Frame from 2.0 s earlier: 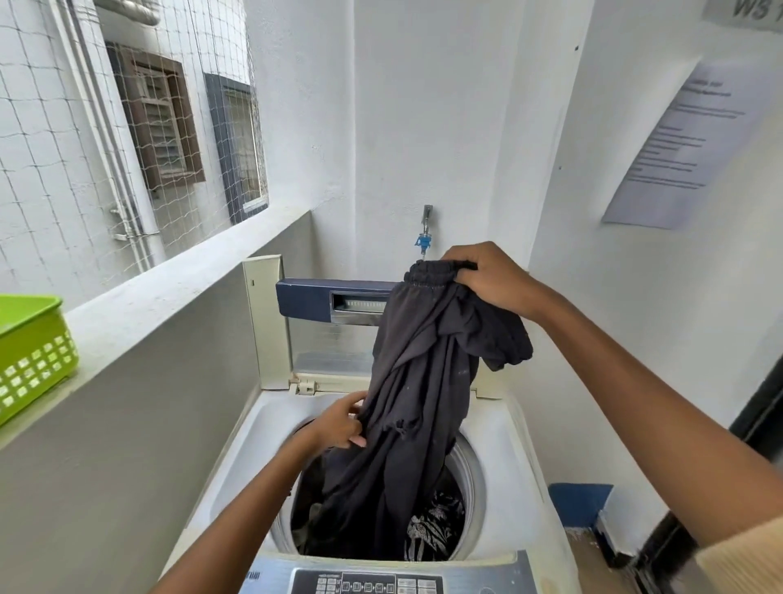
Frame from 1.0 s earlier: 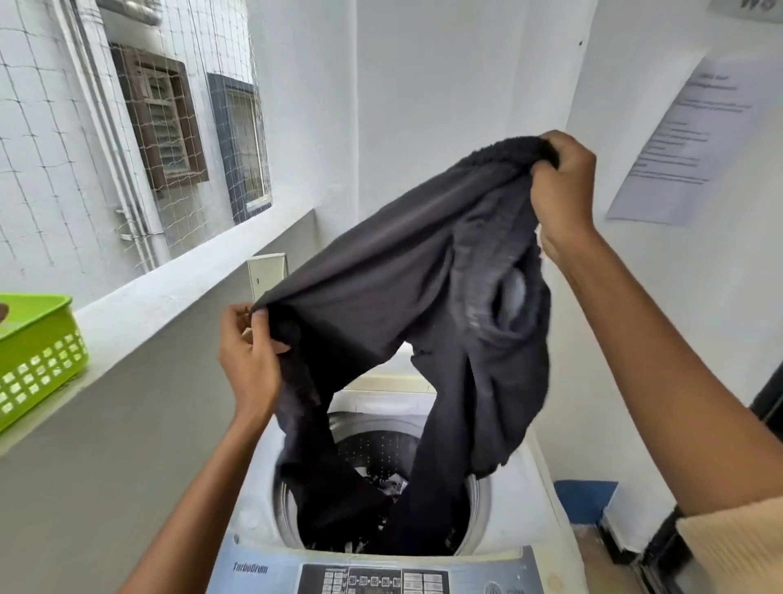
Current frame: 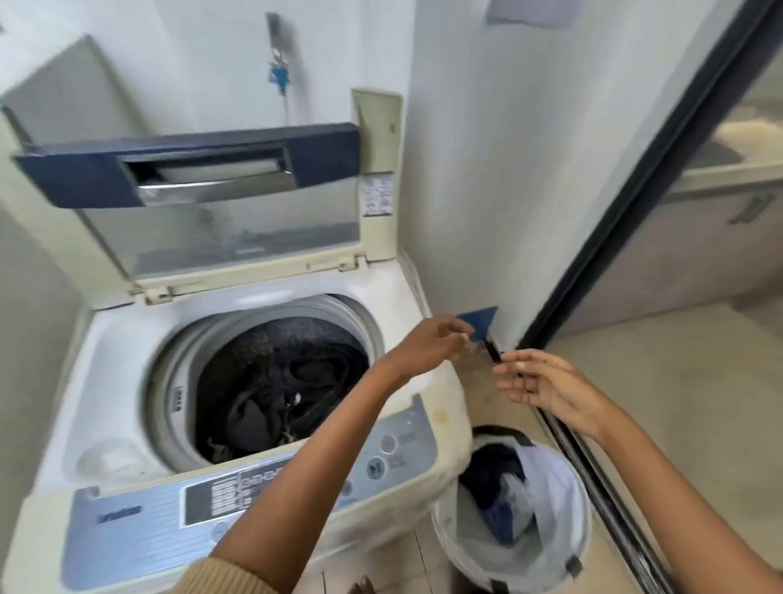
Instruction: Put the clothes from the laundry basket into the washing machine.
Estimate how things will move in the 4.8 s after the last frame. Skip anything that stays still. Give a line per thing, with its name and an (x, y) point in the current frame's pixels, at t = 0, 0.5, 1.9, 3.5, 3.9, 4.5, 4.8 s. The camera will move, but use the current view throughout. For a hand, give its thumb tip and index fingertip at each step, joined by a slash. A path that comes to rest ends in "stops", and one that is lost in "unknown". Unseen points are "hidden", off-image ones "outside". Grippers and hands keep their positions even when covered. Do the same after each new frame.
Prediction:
grey and blue shirt: (499, 487) (499, 487) (502, 488) (510, 306) (349, 264) (224, 322) (266, 333)
left hand: (461, 334)/(467, 332) (559, 458)/(568, 459) (506, 523)/(481, 484) (476, 272)/(526, 275) (282, 230)/(305, 224) (113, 310)/(120, 293) (187, 337)/(187, 344)
right hand: (510, 367)/(500, 360) (594, 473)/(589, 470) (510, 480)/(525, 494) (648, 321)/(610, 300) (433, 253)/(424, 187) (307, 271)/(291, 255) (313, 201)/(311, 197)

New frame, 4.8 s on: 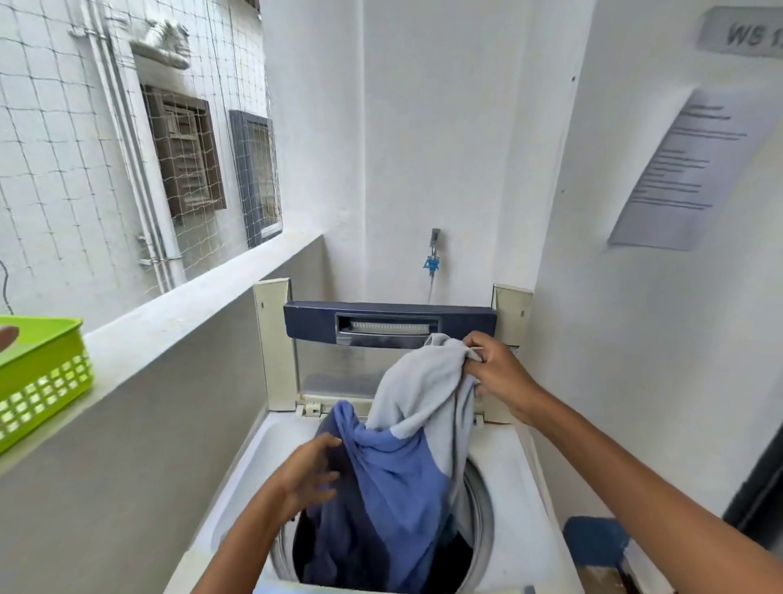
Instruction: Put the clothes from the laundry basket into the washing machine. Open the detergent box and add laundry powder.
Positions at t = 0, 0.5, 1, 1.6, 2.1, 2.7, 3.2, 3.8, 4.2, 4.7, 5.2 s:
grey and blue shirt: (394, 463) (397, 462) (365, 456) (394, 422) (388, 425) (395, 534) stops
left hand: (342, 447)/(342, 453) (379, 346)/(390, 349) (337, 355)/(343, 349) (268, 335)/(260, 353) (304, 355)/(301, 356) (355, 475)/(364, 483) (376, 434)/(381, 449) (378, 421)/(387, 441) (376, 421)/(384, 445) (375, 445)/(382, 465) (376, 451)/(378, 466)
right hand: (460, 363)/(461, 360) (420, 355)/(416, 339) (419, 437)/(419, 436) (516, 298)/(526, 312) (489, 344)/(481, 351) (448, 521)/(444, 527) (405, 472)/(397, 474) (410, 470)/(402, 471) (427, 478)/(420, 478) (425, 490)/(418, 484) (416, 486)/(418, 449)

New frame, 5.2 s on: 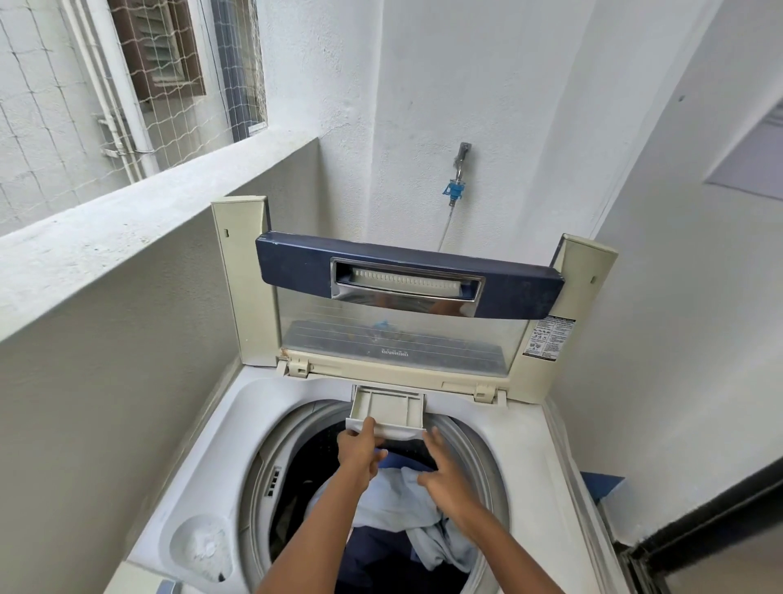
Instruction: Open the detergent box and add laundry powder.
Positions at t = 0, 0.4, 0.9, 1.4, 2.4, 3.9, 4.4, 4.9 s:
left hand: (373, 423)/(374, 438) (374, 421)/(378, 441) (341, 462)/(355, 464) (213, 561)/(241, 562) unknown
right hand: (421, 476)/(425, 427) (447, 507)/(431, 496) (492, 532)/(482, 536) (417, 508)/(404, 518) outside outside outside outside

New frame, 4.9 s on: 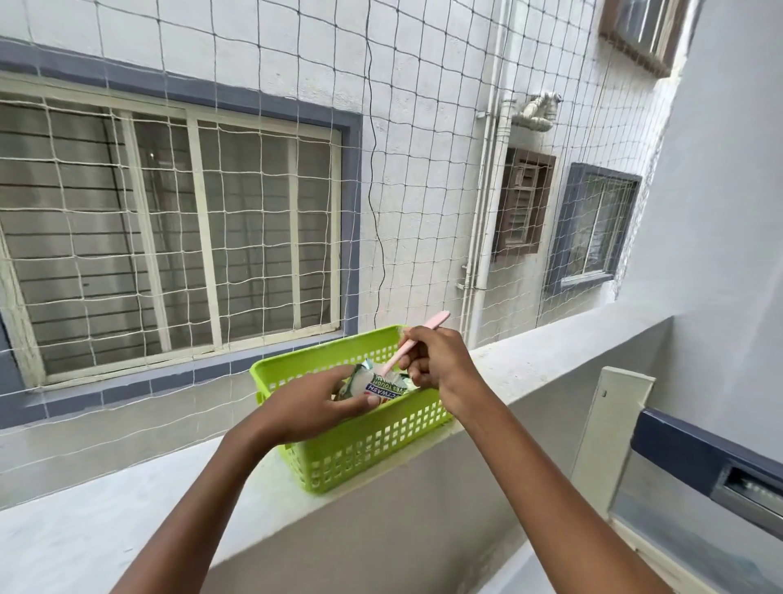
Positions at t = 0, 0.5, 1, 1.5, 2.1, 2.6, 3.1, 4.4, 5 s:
green Ariel detergent packet: (371, 387) (363, 376) (442, 307) (533, 411) outside outside outside outside outside
pink plastic spoon: (412, 343) (420, 335) (509, 264) (629, 377) outside outside outside outside outside
left hand: (386, 399)/(368, 390) (357, 397)/(367, 374) (446, 314)/(440, 278) (525, 392)/(484, 374) (603, 552)/(629, 586) outside outside outside outside
right hand: (406, 331)/(399, 345) (421, 324)/(413, 332) (511, 248)/(510, 260) (631, 359)/(626, 371) outside outside outside outside outside

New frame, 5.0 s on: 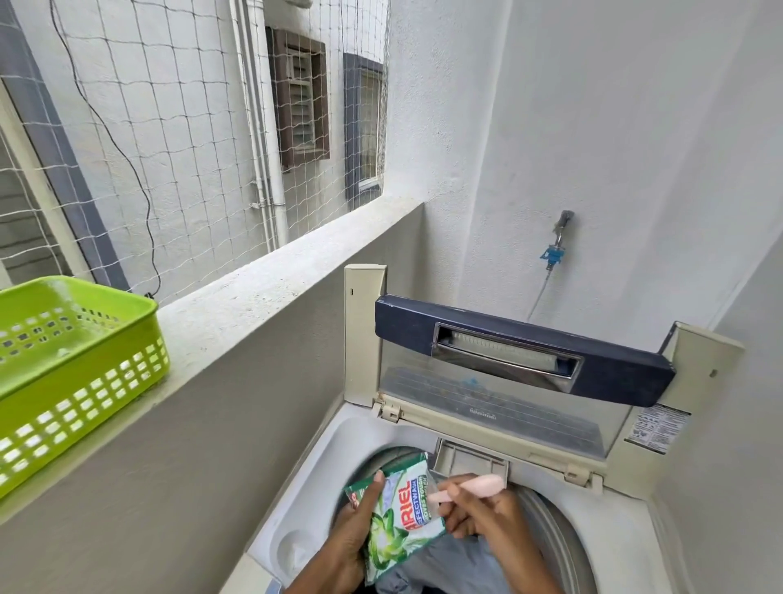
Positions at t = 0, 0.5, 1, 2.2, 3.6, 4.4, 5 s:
green Ariel detergent packet: (396, 516) (397, 512) (393, 509) (377, 505) outside outside outside
pink plastic spoon: (459, 491) (471, 495) (488, 484) (507, 463) outside (70, 305) (70, 305)
left hand: (391, 481)/(411, 503) (391, 475)/(412, 503) (384, 477)/(407, 503) (358, 471)/(392, 488) outside outside (416, 422)/(423, 420)
right hand: (441, 491)/(437, 492) (471, 485)/(455, 500) (510, 473)/(492, 478) (518, 462)/(510, 463) outside (131, 337)/(101, 275) (462, 406)/(451, 404)

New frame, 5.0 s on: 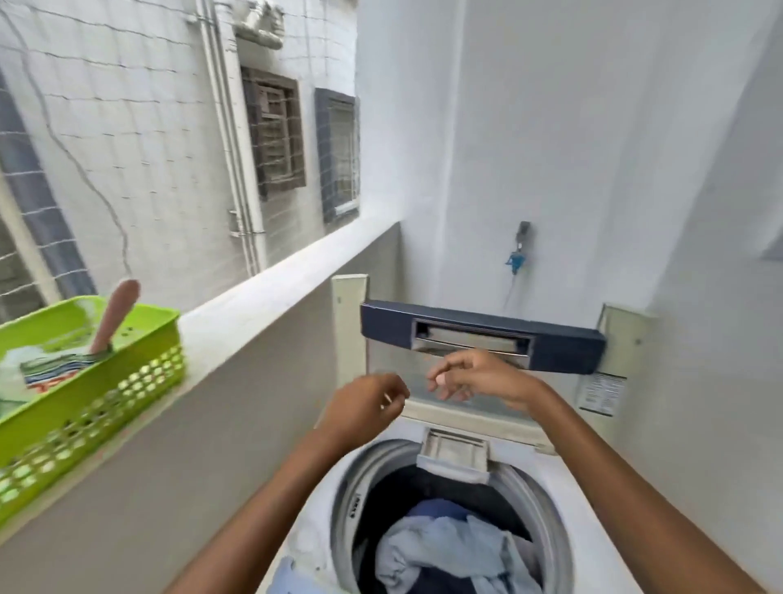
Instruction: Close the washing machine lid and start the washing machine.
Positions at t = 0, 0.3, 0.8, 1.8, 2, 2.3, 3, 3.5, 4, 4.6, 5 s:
white detergent drawer: (454, 456) (454, 456) (454, 453) (455, 448) (456, 444) (454, 440) (453, 441) (457, 440) (457, 429) stops
folding washing machine lid with blue handle: (475, 363) (475, 363) (475, 363) (475, 363) (475, 363) (475, 363) (475, 363) (475, 363) (475, 363) (472, 365) (469, 381)
left hand: (401, 396)/(407, 395) (417, 464)/(421, 442) (421, 479)/(417, 427) (418, 483)/(412, 443) (417, 471)/(412, 439) (413, 459)/(413, 433) (415, 443)/(414, 428) (418, 433)/(418, 414) (458, 334)/(456, 336) (460, 306)/(452, 313) (469, 368)/(454, 325)
right hand: (438, 380)/(429, 380) (507, 470)/(498, 464) (490, 472)/(495, 439) (500, 489)/(497, 470) (506, 483)/(498, 465) (507, 480)/(498, 462) (509, 469)/(496, 454) (500, 493)/(499, 473) (500, 346)/(496, 351) (485, 314)/(500, 332) (486, 349)/(501, 339)

